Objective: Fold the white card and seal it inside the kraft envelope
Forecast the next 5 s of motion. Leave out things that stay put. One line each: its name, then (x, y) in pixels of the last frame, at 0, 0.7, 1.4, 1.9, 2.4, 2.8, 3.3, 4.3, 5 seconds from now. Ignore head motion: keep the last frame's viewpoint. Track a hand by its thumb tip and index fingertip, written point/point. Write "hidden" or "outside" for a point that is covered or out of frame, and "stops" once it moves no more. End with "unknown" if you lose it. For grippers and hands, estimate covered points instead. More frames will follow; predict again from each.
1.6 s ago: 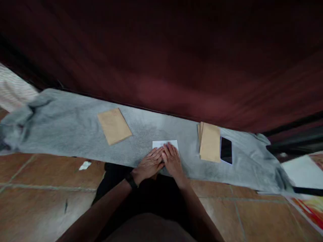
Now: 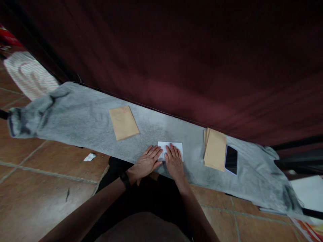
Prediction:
folded white card: (171, 151) (173, 147) (174, 148) (175, 148) (172, 148) (177, 147) stops
kraft envelope: (124, 122) (124, 122) (124, 122) (124, 122) (124, 122) (124, 122) (123, 121) (151, 144) (154, 152)
left hand: (161, 162)/(163, 152) (171, 160)/(169, 147) (165, 156)/(167, 146) (164, 156)/(167, 147) (164, 157)/(163, 144) (154, 154)/(154, 143) (121, 142)/(124, 142) (161, 175)/(169, 154) (158, 166)/(166, 144)
right hand: (166, 155)/(167, 147) (173, 157)/(172, 148) (181, 158)/(182, 149) (168, 155)/(168, 146) (169, 154)/(170, 145) (170, 154)/(172, 145) (170, 154)/(172, 145) (171, 152)/(169, 149) (174, 155)/(172, 155)

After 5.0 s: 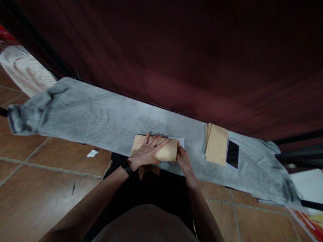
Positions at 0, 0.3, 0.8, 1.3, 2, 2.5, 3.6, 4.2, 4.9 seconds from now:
folded white card: (181, 143) (181, 143) (181, 143) (181, 143) (181, 143) (181, 143) (181, 143) (178, 144) (192, 141)
kraft envelope: (155, 148) (151, 143) (143, 137) (141, 133) (139, 132) stops
left hand: (160, 161)/(168, 140) (156, 154)/(162, 134) (147, 148)/(152, 128) (145, 143)/(149, 123) (143, 141)/(146, 122) (143, 143)/(147, 124) (165, 167)/(168, 150) (167, 166)/(170, 150) (172, 164)/(176, 151)
right hand: (176, 150)/(173, 150) (174, 147)/(171, 146) (174, 145)/(169, 141) (164, 147)/(166, 139) (173, 149)/(178, 140) (181, 150)/(185, 143) (183, 151)/(184, 144) (186, 152)/(184, 152) (186, 150)/(184, 147)

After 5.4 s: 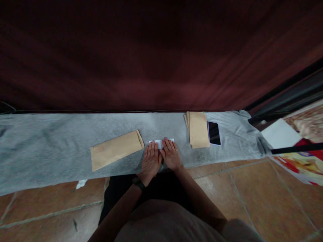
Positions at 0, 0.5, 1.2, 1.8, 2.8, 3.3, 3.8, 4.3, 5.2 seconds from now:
left hand: (158, 155)/(157, 144) (158, 156)/(156, 145) (157, 165)/(160, 153) (157, 169)/(154, 155) (159, 155)/(157, 144) (160, 155)/(160, 144) (158, 156)/(155, 145) (158, 158)/(154, 147) (156, 160)/(160, 152)
right hand: (161, 151)/(162, 141) (169, 150)/(171, 140) (158, 163)/(159, 151) (172, 166)/(173, 154) (167, 151)/(169, 142) (163, 153)/(164, 143) (171, 152)/(171, 143) (174, 152)/(175, 143) (176, 151)/(175, 144)

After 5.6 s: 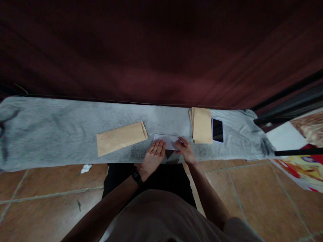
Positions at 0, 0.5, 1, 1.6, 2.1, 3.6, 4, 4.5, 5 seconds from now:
folded white card: (166, 142) (167, 136) (158, 128) (157, 134) (156, 133) hidden hidden hidden hidden
kraft envelope: (122, 138) (122, 138) (122, 138) (124, 139) (131, 137) (146, 128) (151, 132) (152, 134) (150, 131)
left hand: (160, 153)/(166, 145) (143, 144)/(136, 124) (141, 143)/(135, 122) (143, 144)/(134, 123) (149, 146)/(140, 123) (144, 141)/(130, 129) (158, 149)/(153, 144) (150, 149)/(145, 138) (157, 136)/(157, 127)
right hand: (176, 142)/(177, 136) (175, 140)/(173, 137) (166, 133)/(165, 131) (167, 136)/(165, 138) (160, 132)/(160, 137) (163, 135)/(163, 133) (164, 141)/(165, 139) (168, 148)/(168, 143) (162, 151)/(157, 146)

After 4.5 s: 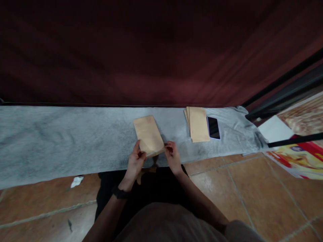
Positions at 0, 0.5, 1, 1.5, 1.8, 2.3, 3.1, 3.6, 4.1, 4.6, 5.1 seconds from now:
left hand: (147, 152)/(141, 140) (154, 137)/(154, 128) (153, 147)/(154, 137) (145, 157)/(149, 151) (143, 156)/(149, 150) (152, 166)/(152, 154) (142, 157)/(141, 148) (155, 150)/(149, 138) (161, 158)/(164, 149) (159, 154)/(161, 145) (158, 134)/(157, 126)
right hand: (166, 149)/(165, 144) (160, 153)/(154, 148) (160, 154)/(154, 149) (159, 152)/(155, 150) (158, 153)/(153, 150) (155, 164)/(151, 152) (157, 159)/(156, 149) (162, 149)/(157, 146) (162, 150)/(161, 155) (164, 155)/(161, 146) (162, 160)/(162, 149)

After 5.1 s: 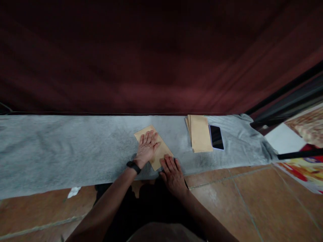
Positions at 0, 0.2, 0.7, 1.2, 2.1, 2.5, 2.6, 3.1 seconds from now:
left hand: (158, 144)/(157, 135) (156, 138)/(153, 129) (162, 153)/(163, 143) (167, 176)/(169, 163) (170, 182)/(169, 166) (168, 181)/(169, 166) stops
right hand: (162, 173)/(161, 160) (162, 172)/(161, 160) (167, 170)/(165, 159) (172, 168)/(169, 158) (154, 148)/(153, 139) (150, 140)/(152, 131) (150, 139)/(151, 130) (153, 145)/(154, 136)

